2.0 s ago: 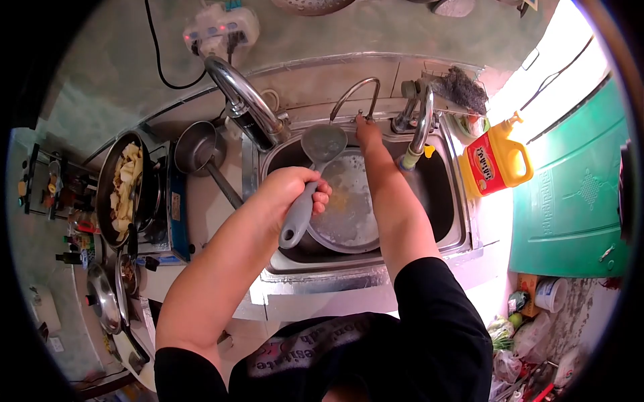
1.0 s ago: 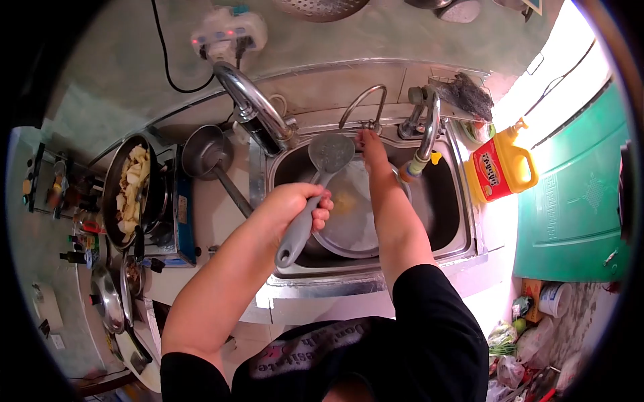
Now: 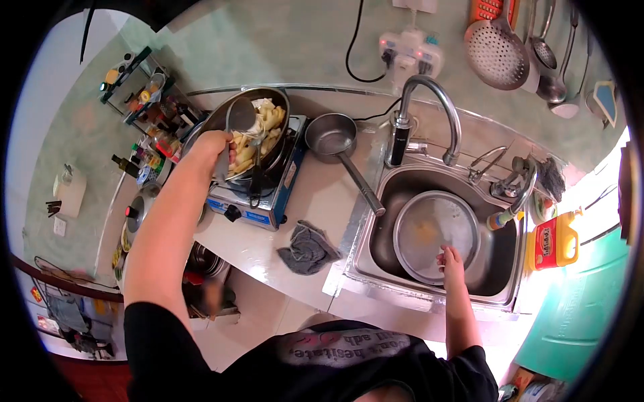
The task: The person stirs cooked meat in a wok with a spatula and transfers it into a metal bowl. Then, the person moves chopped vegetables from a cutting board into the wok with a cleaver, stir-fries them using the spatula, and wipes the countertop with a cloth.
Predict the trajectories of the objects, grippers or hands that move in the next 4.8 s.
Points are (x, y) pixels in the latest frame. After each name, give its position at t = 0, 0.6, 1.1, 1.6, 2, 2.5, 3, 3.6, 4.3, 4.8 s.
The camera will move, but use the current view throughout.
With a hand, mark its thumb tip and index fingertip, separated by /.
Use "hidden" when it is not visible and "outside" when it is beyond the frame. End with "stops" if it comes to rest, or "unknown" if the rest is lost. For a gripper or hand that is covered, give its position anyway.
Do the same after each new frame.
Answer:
grey plastic ladle: (232, 131) (355, 178) (533, 154) (571, 51) (569, 46) (547, 30) stops
slotted metal spatula with black handle: (258, 161) (258, 161) (258, 161) (258, 161) (258, 161) (258, 161) (248, 159) (280, 106) (233, 156) (244, 145)
left hand: (231, 136)/(235, 141) (329, 219)/(328, 212) (423, 254)/(447, 240) (333, 288)/(338, 267) (319, 295)/(322, 273) (280, 304)/(284, 290) (171, 249)/(163, 234) (188, 244)/(192, 224) stops
right hand: (447, 248)/(442, 247) (392, 280)/(394, 258) (543, 188)/(553, 163) unknown

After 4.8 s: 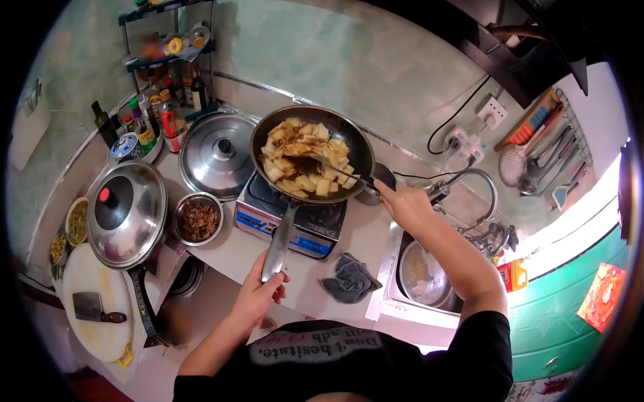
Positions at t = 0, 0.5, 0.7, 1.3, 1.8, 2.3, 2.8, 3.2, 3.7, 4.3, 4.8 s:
slotted metal spatula with black handle: (339, 171) (381, 149) (392, 144) (344, 163) (334, 169) (350, 148) (393, 195) (366, 146) (372, 149) (361, 158) (357, 174)
right hand: (387, 202)/(382, 186) (431, 153)/(428, 151) (431, 143)/(429, 142) (387, 189)/(378, 171) (385, 199)/(378, 183) (392, 163)/(378, 150) (448, 206)/(434, 192) (403, 176)/(398, 160) (415, 180)/(409, 161) (397, 185)/(395, 174) (397, 204)/(393, 189)

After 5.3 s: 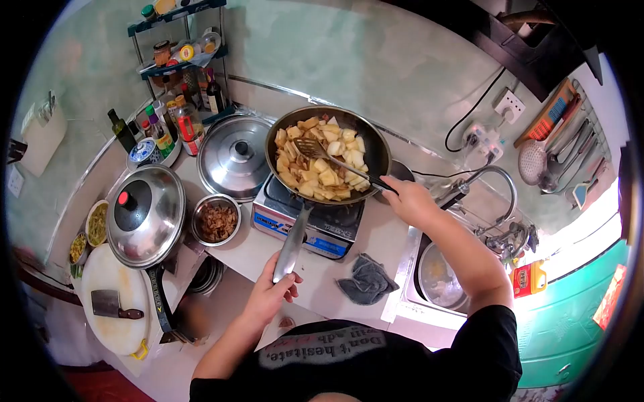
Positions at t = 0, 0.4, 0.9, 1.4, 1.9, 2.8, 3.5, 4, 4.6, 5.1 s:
slotted metal spatula with black handle: (347, 167) (341, 168) (348, 168) (330, 158) (381, 207) (361, 156) (364, 161) (340, 174) (370, 177) (370, 151)
right hand: (390, 194)/(387, 178) (378, 194)/(376, 183) (400, 195)/(396, 177) (366, 185)/(362, 169) (447, 232)/(438, 213) (387, 173)/(387, 172) (400, 186)/(400, 171) (392, 193)/(379, 177) (420, 201)/(410, 183) (396, 171)/(392, 153)

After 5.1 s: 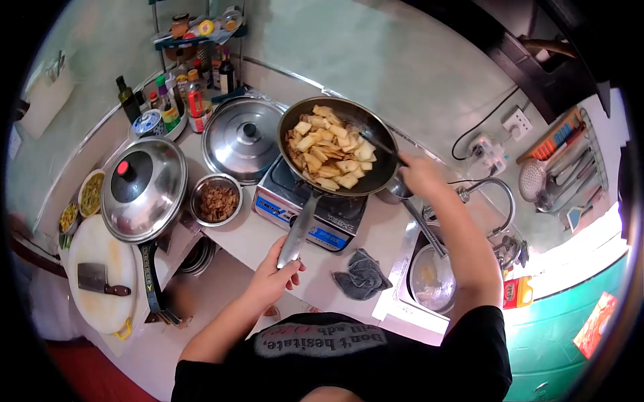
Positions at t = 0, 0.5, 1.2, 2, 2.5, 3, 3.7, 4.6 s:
slotted metal spatula with black handle: (383, 148) (378, 192) (393, 168) (388, 146) (420, 197) (406, 203) hidden hidden
dark grey cloth: (361, 275) (361, 275) (361, 275) (361, 275) (361, 275) (361, 275) (361, 275) (338, 293)
left hand: (298, 265)/(291, 237) (299, 265)/(292, 238) (297, 264)/(290, 237) (298, 264)/(290, 238) (267, 264)/(268, 249) (221, 311)/(216, 299) (232, 345)/(236, 331) (241, 388)/(243, 381)
right hand: (407, 170)/(404, 152) (426, 221)/(420, 201) (420, 197)/(418, 179) (403, 169)/(399, 151) (441, 218)/(436, 220) (438, 212)/(427, 215) (419, 311)/(415, 306) (337, 308)/(340, 292)

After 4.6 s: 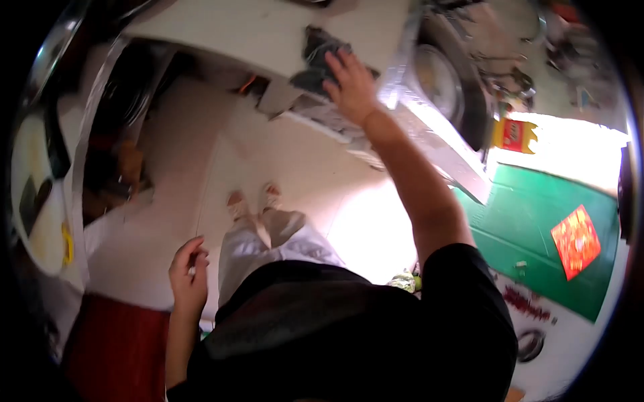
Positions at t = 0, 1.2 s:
dark grey cloth: (324, 62) (465, 152)
left hand: (201, 258)/(200, 243) (318, 267)/(315, 258)
right hand: (325, 83)/(328, 55) (467, 151)/(471, 146)

